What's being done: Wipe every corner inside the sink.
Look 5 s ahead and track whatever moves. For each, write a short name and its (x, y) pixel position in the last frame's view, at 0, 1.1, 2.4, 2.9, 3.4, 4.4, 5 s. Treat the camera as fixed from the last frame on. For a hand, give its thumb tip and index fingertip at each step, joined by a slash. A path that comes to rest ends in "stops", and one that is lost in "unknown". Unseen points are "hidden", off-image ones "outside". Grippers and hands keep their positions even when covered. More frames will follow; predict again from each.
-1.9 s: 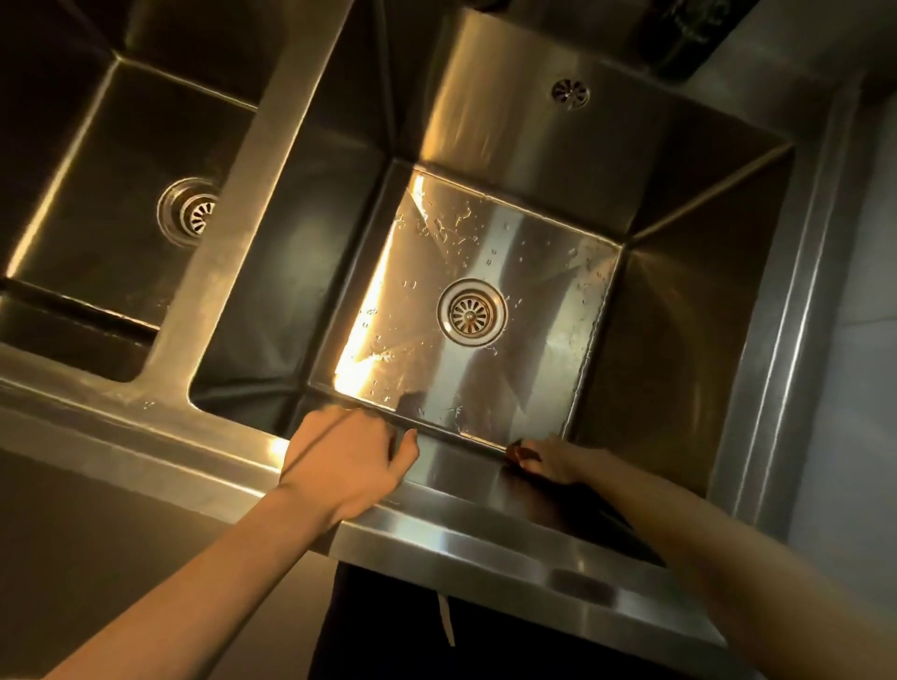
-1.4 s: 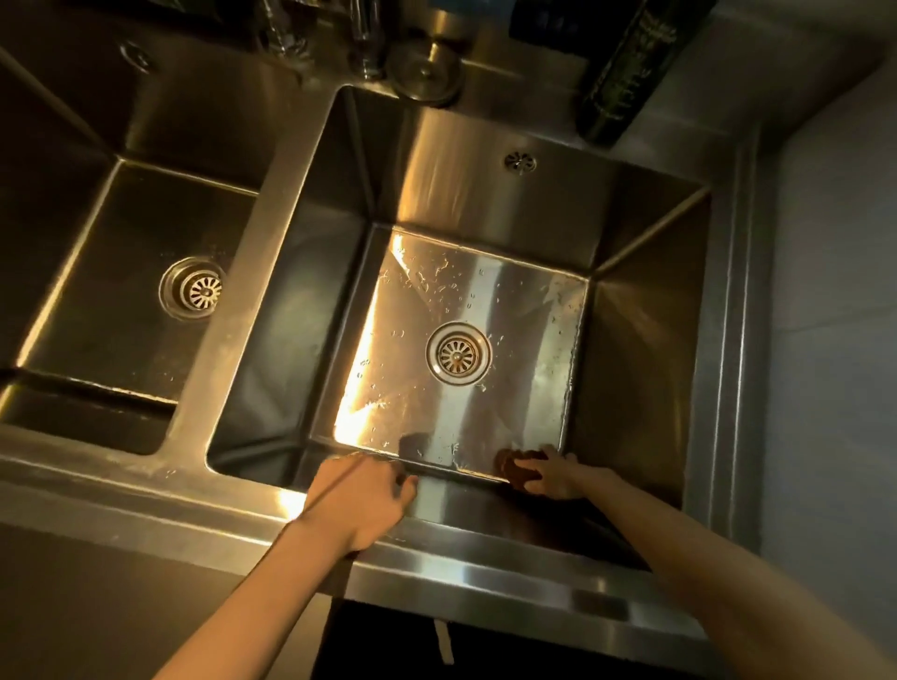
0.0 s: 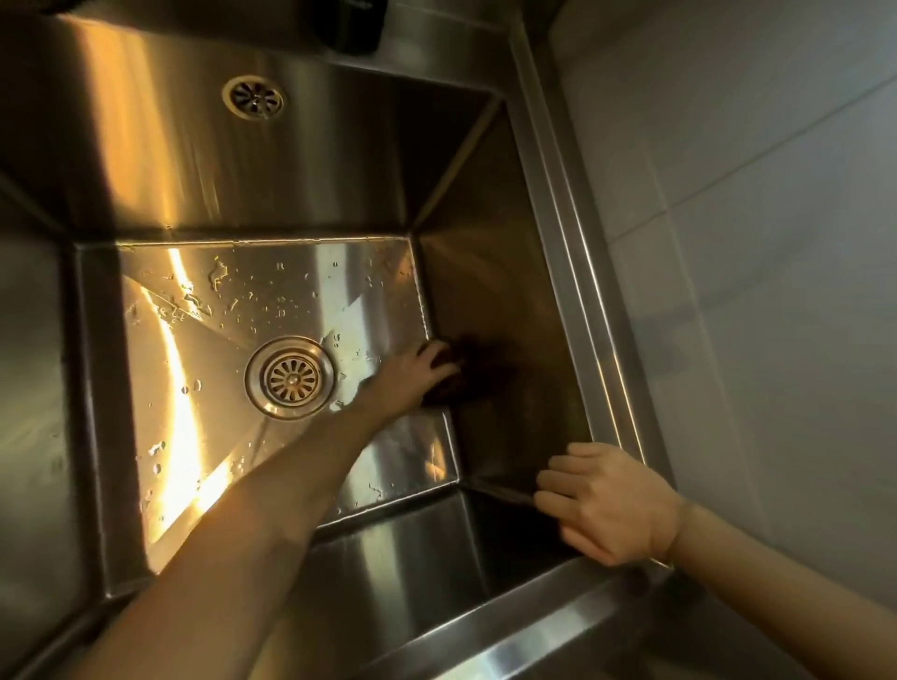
reddish-brown cloth: (439, 379) (425, 384) (386, 243) (286, 280) (225, 255) (157, 284) (159, 287)
left hand: (423, 399)/(454, 372) (401, 388)/(423, 374) (413, 239)/(428, 225) (261, 287)/(274, 253) (263, 300)/(283, 283) outside outside
right hand: (547, 517)/(549, 511) (526, 508)/(537, 501) (525, 419)/(529, 402) (522, 411)/(531, 400) (480, 389)/(454, 365) (154, 360)/(105, 317) (154, 353)/(123, 307)

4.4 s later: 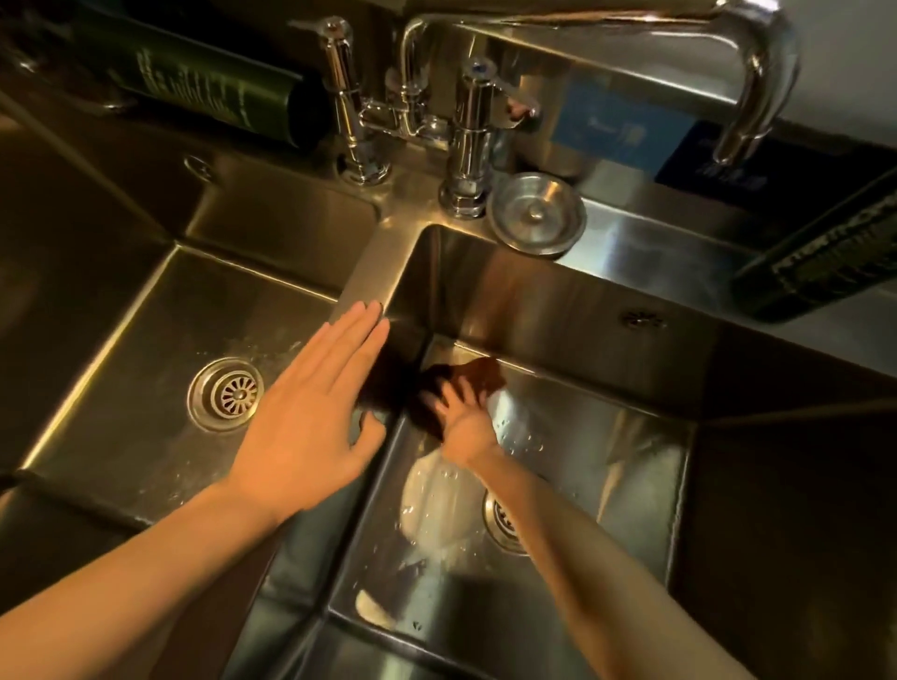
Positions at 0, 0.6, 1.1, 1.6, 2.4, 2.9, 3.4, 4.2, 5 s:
reddish-brown cloth: (465, 384) (467, 389) (474, 415) (480, 415) (453, 553) (434, 561) (416, 570) (413, 545) (554, 429)
left hand: (379, 408)/(387, 321) (373, 417)/(388, 339) (372, 427)/(393, 353) (372, 415)/(396, 360) (378, 432)/(410, 389) (380, 423)/(396, 414) (382, 419)/(395, 420) (382, 425)/(389, 419) (383, 429)/(395, 424)
right hand: (436, 440)/(424, 393) (440, 438)/(437, 390) (463, 480)/(451, 425) (437, 464)/(440, 418) (478, 592)/(460, 553) unknown

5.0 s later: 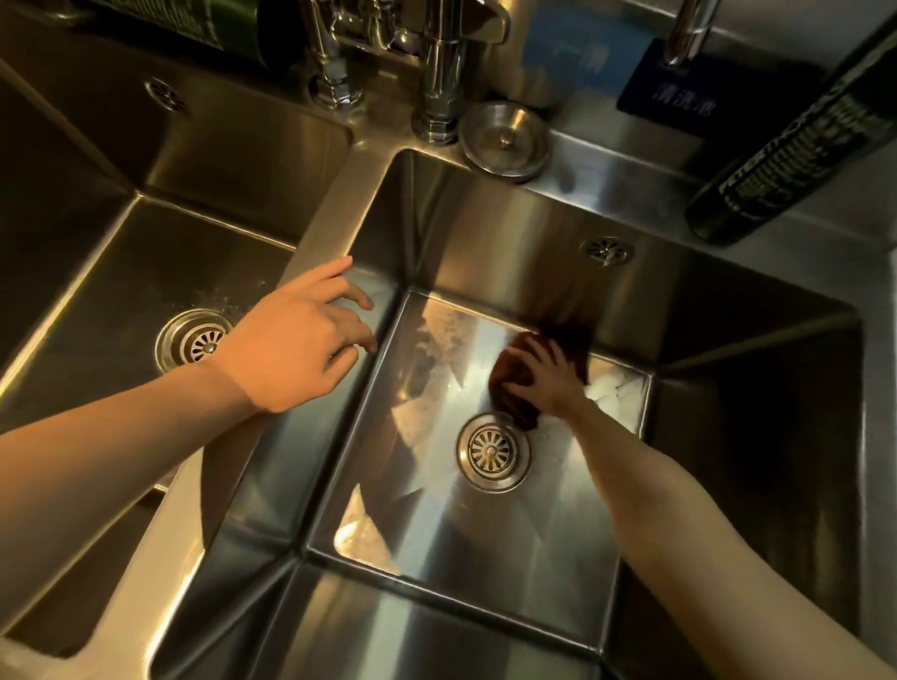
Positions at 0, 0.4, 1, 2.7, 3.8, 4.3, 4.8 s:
reddish-brown cloth: (524, 376) (573, 464) (578, 460) (550, 603) hidden hidden (423, 547)
left hand: (359, 340)/(371, 344) (361, 339)/(364, 348) (358, 340)/(359, 350) (354, 349)/(339, 336) unknown
right hand: (507, 386)/(513, 347) (546, 470)/(591, 441) (555, 457)/(598, 428) (547, 619)/(570, 595) outside outside outside

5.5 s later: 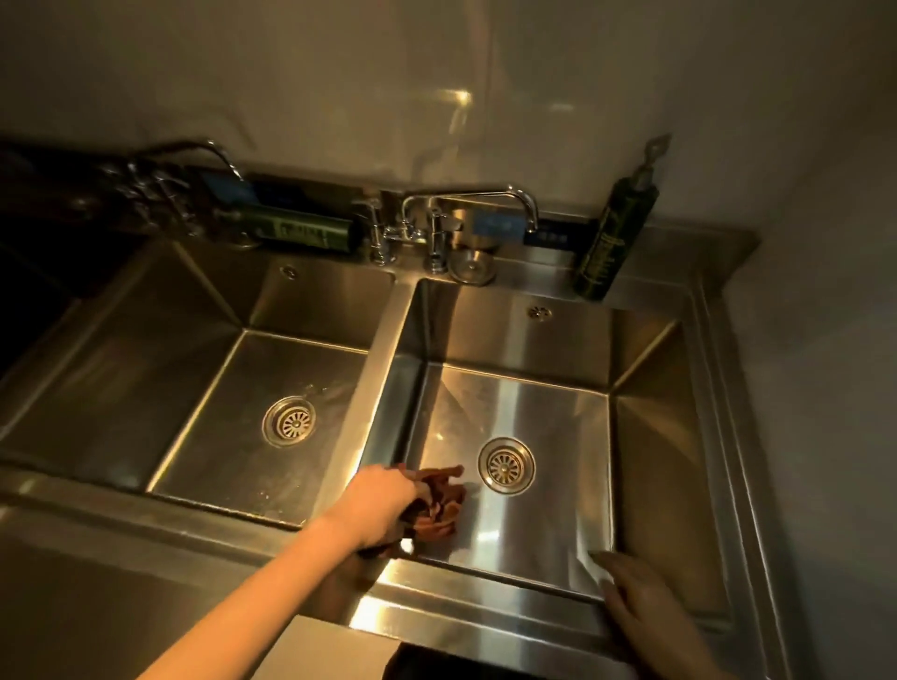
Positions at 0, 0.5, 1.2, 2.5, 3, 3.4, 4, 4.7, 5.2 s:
reddish-brown cloth: (433, 502) (353, 514) (306, 524) (308, 576) (186, 534) (152, 536) (124, 520) outside (23, 414)
left hand: (407, 517)/(428, 495) (322, 566)/(341, 515) (205, 610)/(220, 524) (178, 579)/(210, 493) outside/(55, 463) outside/(44, 467) outside/(12, 440) outside outside
right hand: (599, 582)/(584, 566) (424, 516)/(397, 480) (261, 575)/(296, 514) (294, 646)/(302, 577) (150, 561)/(184, 524) (124, 560)/(159, 525) (74, 558)/(120, 520) outside (2, 414)/(36, 388)

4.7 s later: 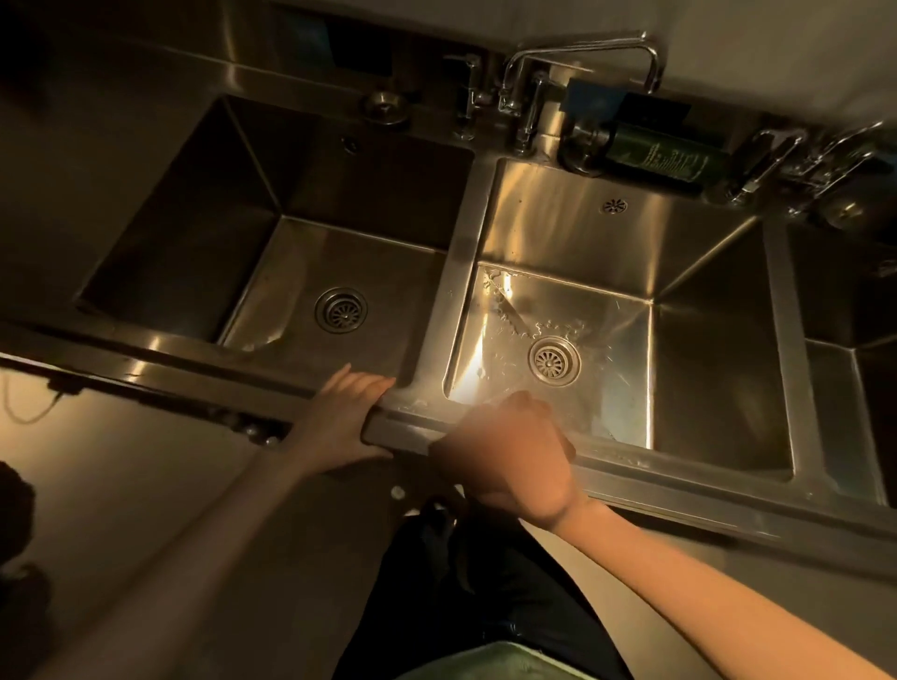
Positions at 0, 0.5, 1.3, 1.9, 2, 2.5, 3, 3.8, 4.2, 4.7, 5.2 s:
reddish-brown cloth: (491, 446) (443, 352) (484, 204) (480, 171) (481, 173) (461, 268) (495, 420) (715, 480) (711, 487) (820, 503) (792, 381)
left hand: (393, 457)/(392, 373) (394, 428)/(373, 347) (482, 303)/(438, 269) (474, 303)/(441, 264) (473, 307)/(439, 267) (395, 358)/(387, 347) (372, 385)/(372, 403) (453, 407)/(432, 373) (598, 473)/(573, 452) (629, 489)/(595, 460) (761, 472)/(736, 439)
right hand: (474, 497)/(465, 439) (430, 352)/(440, 325) (461, 190)/(481, 179) (468, 156)/(491, 147) (468, 158)/(491, 149) (445, 273)/(458, 243) (489, 453)/(502, 427) (695, 493)/(715, 473) (673, 478)/(701, 461) (787, 492)/(820, 477) (784, 377)/(803, 356)

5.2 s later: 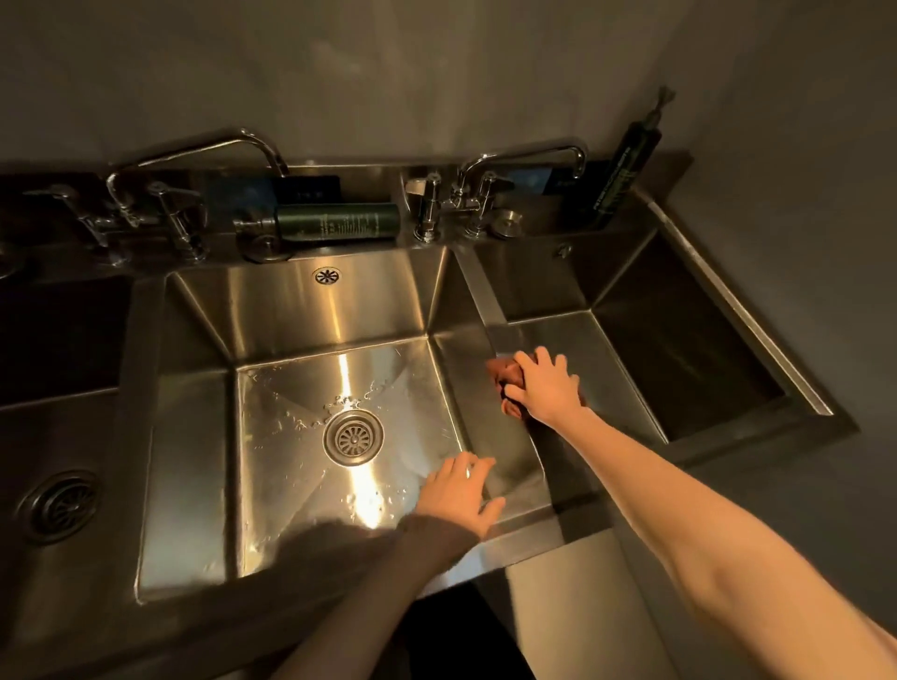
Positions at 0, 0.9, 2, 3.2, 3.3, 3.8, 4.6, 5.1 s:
reddish-brown cloth: (516, 384) (464, 260) (456, 232) (345, 238) (344, 240) (364, 238) (458, 273) (463, 268)
dark green pump bottle: (331, 223) (331, 223) (335, 222) (303, 319) (301, 316) (289, 324) (365, 195) (371, 180)
left hand: (501, 498)/(492, 462) (396, 309)/(395, 277) (345, 230)/(344, 184) (307, 352)/(324, 307) (306, 343)/(324, 300) (281, 348)/(307, 307) (365, 202)/(390, 180) (364, 191)/(396, 172)
right hand: (507, 385)/(516, 357) (459, 259)/(459, 242) (451, 246)/(459, 229) (331, 238)/(325, 221) (329, 244)/(321, 226) (348, 236)/(351, 220) (450, 273)/(447, 257) (451, 273)/(446, 253)

